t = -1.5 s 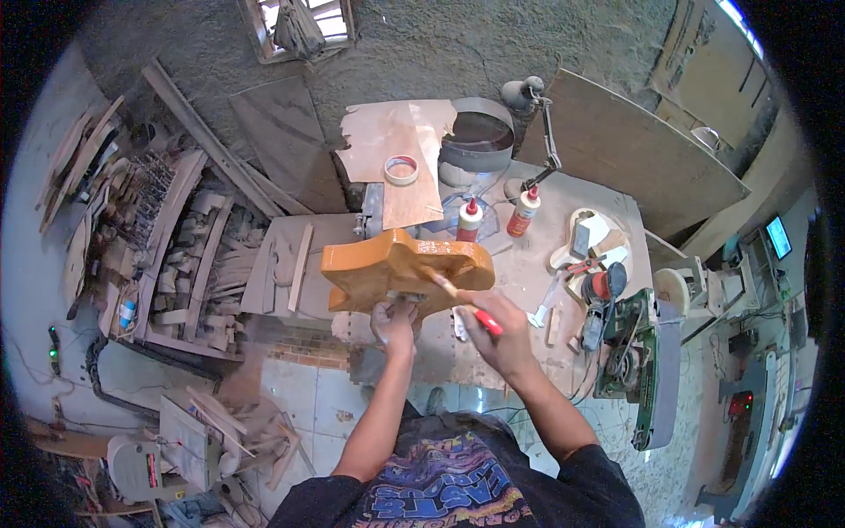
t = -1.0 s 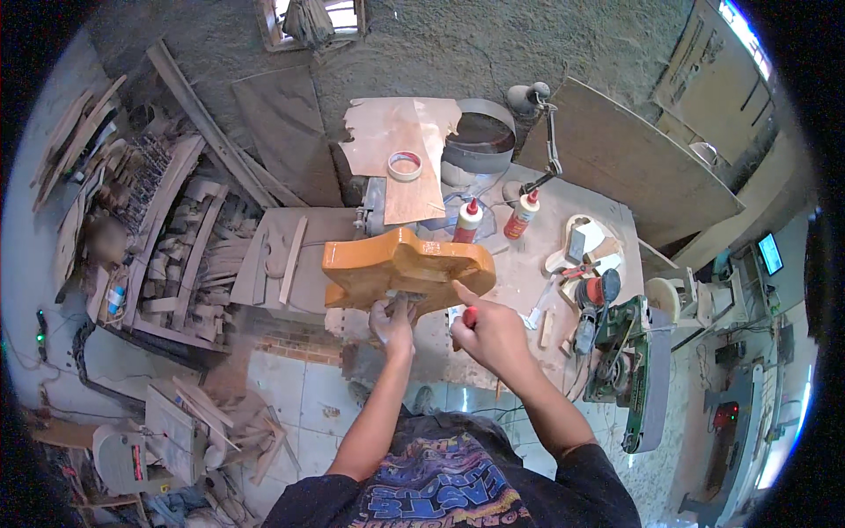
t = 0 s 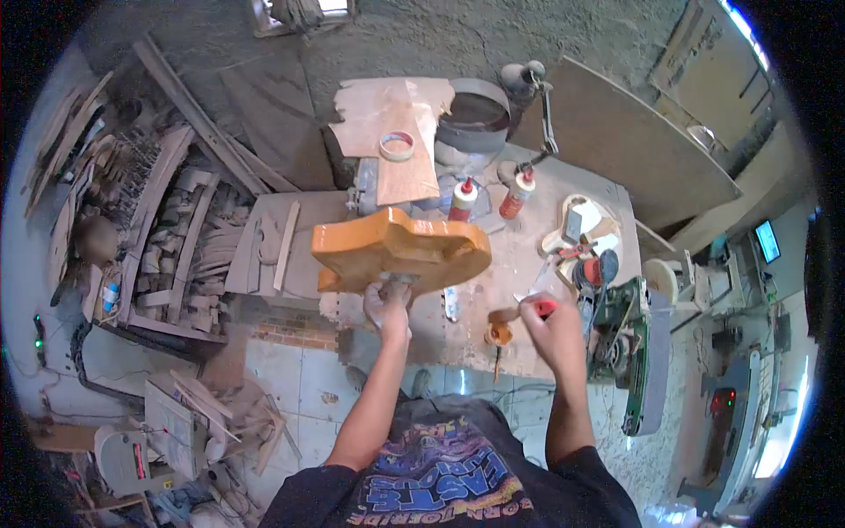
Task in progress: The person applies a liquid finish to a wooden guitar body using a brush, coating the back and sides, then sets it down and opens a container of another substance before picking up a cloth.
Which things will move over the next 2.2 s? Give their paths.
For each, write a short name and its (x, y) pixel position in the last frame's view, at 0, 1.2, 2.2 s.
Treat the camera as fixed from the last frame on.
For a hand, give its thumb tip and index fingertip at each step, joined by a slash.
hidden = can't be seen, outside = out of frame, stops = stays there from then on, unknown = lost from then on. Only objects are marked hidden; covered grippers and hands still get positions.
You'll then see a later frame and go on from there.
orange-brown wooden guitar body: (400, 251) (383, 251) (387, 250)
paintbrush with red-tipped wooden handle: (523, 312) (519, 335) (506, 336)
right hand: (525, 307)/(524, 306) (526, 334)/(525, 338) (507, 338)/(510, 335)

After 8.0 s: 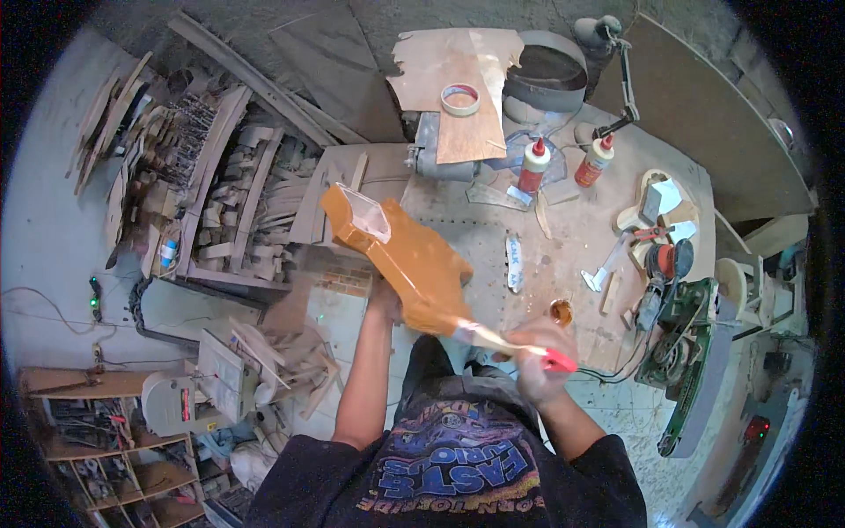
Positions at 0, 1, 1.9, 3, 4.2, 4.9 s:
orange-brown wooden guitar body: (403, 260) (437, 232) (433, 225) (467, 215) (480, 210) (487, 211)
paintbrush with red-tipped wooden handle: (508, 347) (554, 338) (542, 308) (532, 302) (514, 259) (506, 262)
left hand: (407, 258)/(412, 248) (422, 246)/(425, 242) (422, 239)/(426, 239) (452, 233)/(450, 231) (465, 237)/(463, 235) (475, 234)/(468, 238)
right hand: (518, 345)/(511, 333) (558, 343)/(556, 326) (556, 325)/(554, 311) (545, 315)/(544, 301) (516, 274)/(510, 257) (519, 263)/(511, 252)

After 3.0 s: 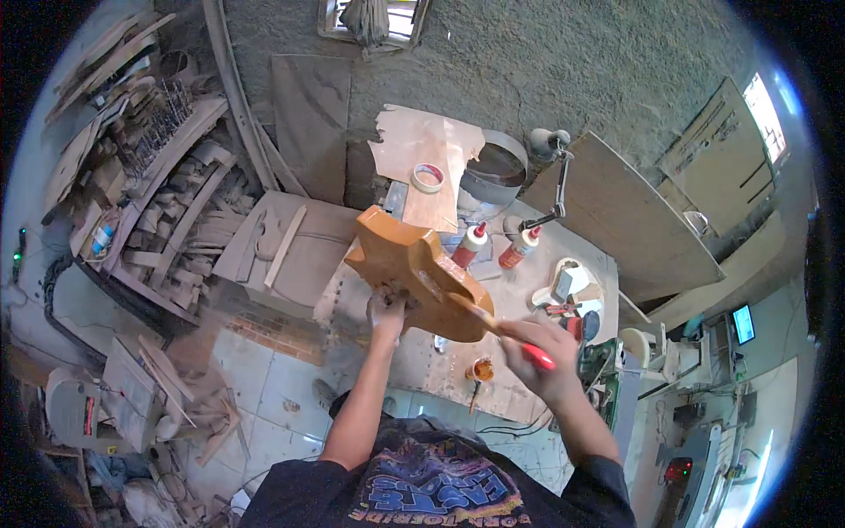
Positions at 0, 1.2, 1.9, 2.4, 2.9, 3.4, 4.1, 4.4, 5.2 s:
orange-brown wooden guitar body: (420, 276) (429, 274) (436, 276) (432, 275) (434, 275) (437, 278) (427, 274) stops
paintbrush with red-tipped wooden handle: (502, 330) (491, 298) (481, 303) (499, 308) (489, 316) (495, 304) (491, 310) (486, 312) (480, 311)
left hand: (404, 289)/(402, 288) (411, 296)/(409, 294) (423, 293)/(414, 296) (422, 294)/(415, 297) (423, 293)/(416, 297) (419, 296)/(415, 293) (415, 293)/(409, 285) (410, 291)/(405, 287) (418, 293)/(413, 291)
right hand: (510, 340)/(512, 328) (490, 310)/(490, 296) (490, 304)/(487, 294) (496, 313)/(496, 300) (494, 323)/(498, 315) (489, 311)/(489, 301) (486, 313)/(485, 303) (478, 317)/(479, 304) (482, 320)/(480, 308)

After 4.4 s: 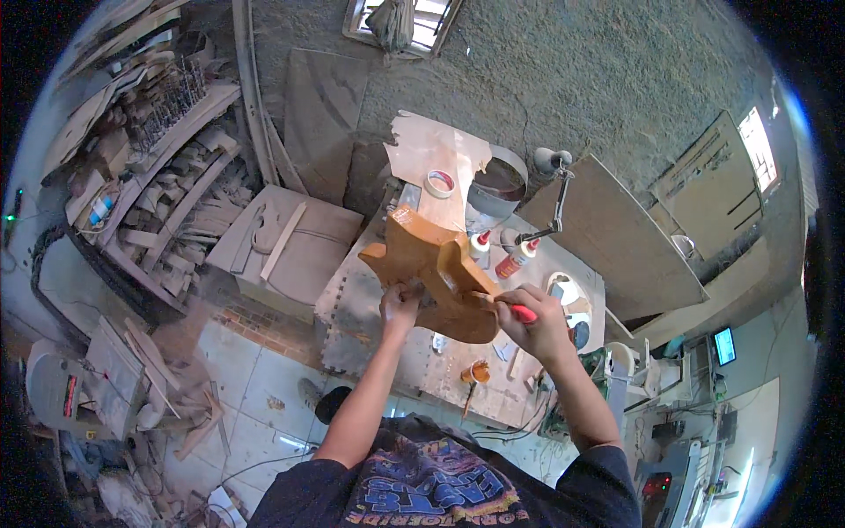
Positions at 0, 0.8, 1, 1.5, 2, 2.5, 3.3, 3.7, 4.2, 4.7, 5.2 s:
orange-brown wooden guitar body: (430, 273) (435, 275) (438, 275) (435, 272) (435, 274) (427, 272) (424, 272) (426, 274) (431, 290) (437, 295) (436, 295)
paintbrush with red-tipped wooden handle: (502, 305) (496, 304) (499, 299) (498, 304) (504, 265) (500, 277) (501, 258) (516, 255) (483, 232) (480, 209) (492, 234)
left hand: (416, 289)/(410, 286) (423, 292)/(417, 290) (425, 293)/(419, 293) (419, 293)/(411, 287) (414, 288)/(411, 290) (410, 290)/(407, 289) (407, 287)/(406, 291) (409, 291)/(405, 291) (409, 310)/(410, 299) (422, 306)/(416, 308) (422, 306)/(415, 307)
right hand: (495, 310)/(496, 297) (498, 313)/(497, 301) (496, 310)/(498, 298) (498, 308)/(499, 298) (507, 281)/(511, 268) (509, 278)/(506, 270) (520, 257)/(512, 254) (524, 258)/(517, 255) (496, 213)/(488, 221) (488, 201)/(480, 207) (514, 212)/(507, 220)

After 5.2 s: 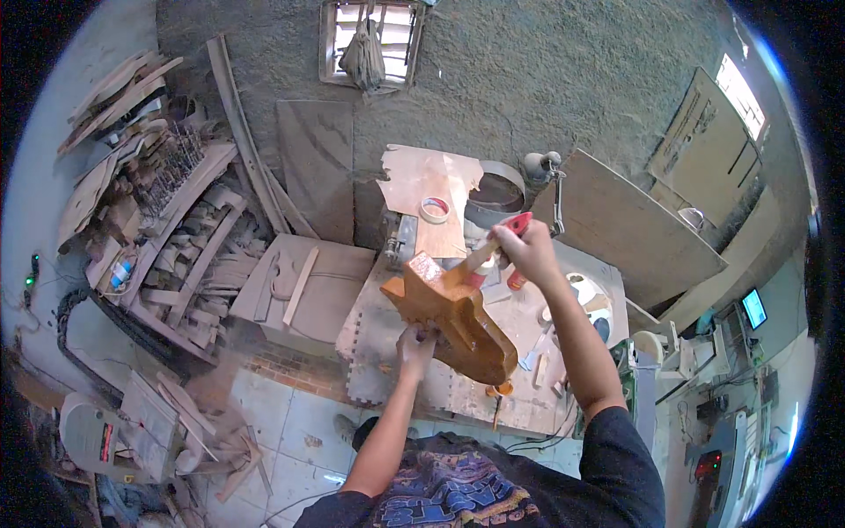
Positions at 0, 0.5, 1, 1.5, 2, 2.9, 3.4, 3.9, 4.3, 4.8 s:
orange-brown wooden guitar body: (449, 318) (451, 318) (442, 312) (439, 309) (424, 309) (403, 315) (410, 294) (395, 298) (391, 297) (417, 312)
paintbrush with red-tipped wooden handle: (483, 252) (519, 268) (537, 299) (561, 311) (569, 336) (519, 380) stops
left hand: (436, 331)/(430, 332) (429, 334)/(429, 330) (425, 326)/(424, 325) (423, 322)/(423, 322) (412, 320)/(414, 318) (395, 316)/(397, 318) (391, 304)/(385, 301) (394, 324)/(394, 322) (391, 325)/(392, 322) (400, 319)/(394, 316)
right hand: (501, 227)/(498, 236) (534, 246)/(527, 255) (547, 290)/(539, 297) (565, 303)/(555, 310) (565, 337)/(562, 348) (514, 377)/(519, 381) (526, 380)/(533, 379) (550, 361)/(548, 357) (507, 330)/(502, 328) (534, 352)/(524, 352)

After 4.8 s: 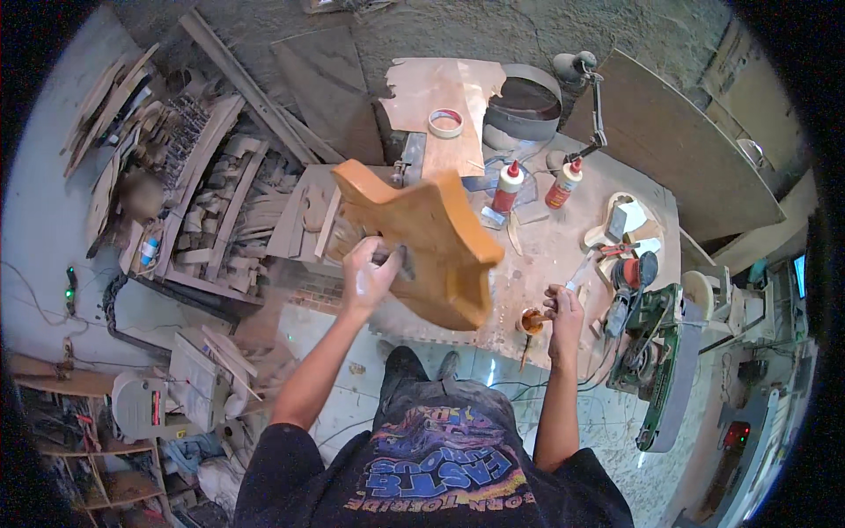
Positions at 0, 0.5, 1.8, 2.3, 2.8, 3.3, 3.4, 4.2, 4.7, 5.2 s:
orange-brown wooden guitar body: (416, 246) (425, 213) (417, 223) (411, 221) (402, 216) (406, 212) (407, 212) (410, 206) (412, 217) (412, 217)
left hand: (396, 255)/(390, 252) (425, 239)/(420, 240) (425, 248)/(423, 247) (419, 245)/(416, 245) (408, 241)/(406, 241) (414, 232)/(413, 237) (413, 230)/(413, 237) (396, 227)/(413, 241) (375, 252)/(387, 264) (358, 314)/(366, 317)
right hand: (560, 291)/(550, 288) (589, 297)/(579, 293) (559, 294)/(551, 294) (553, 291)/(545, 291) (549, 299)/(542, 299) (546, 298)/(540, 298) (547, 298)/(542, 298) (540, 323)/(532, 323) (626, 414)/(619, 410) (687, 379)/(701, 366)

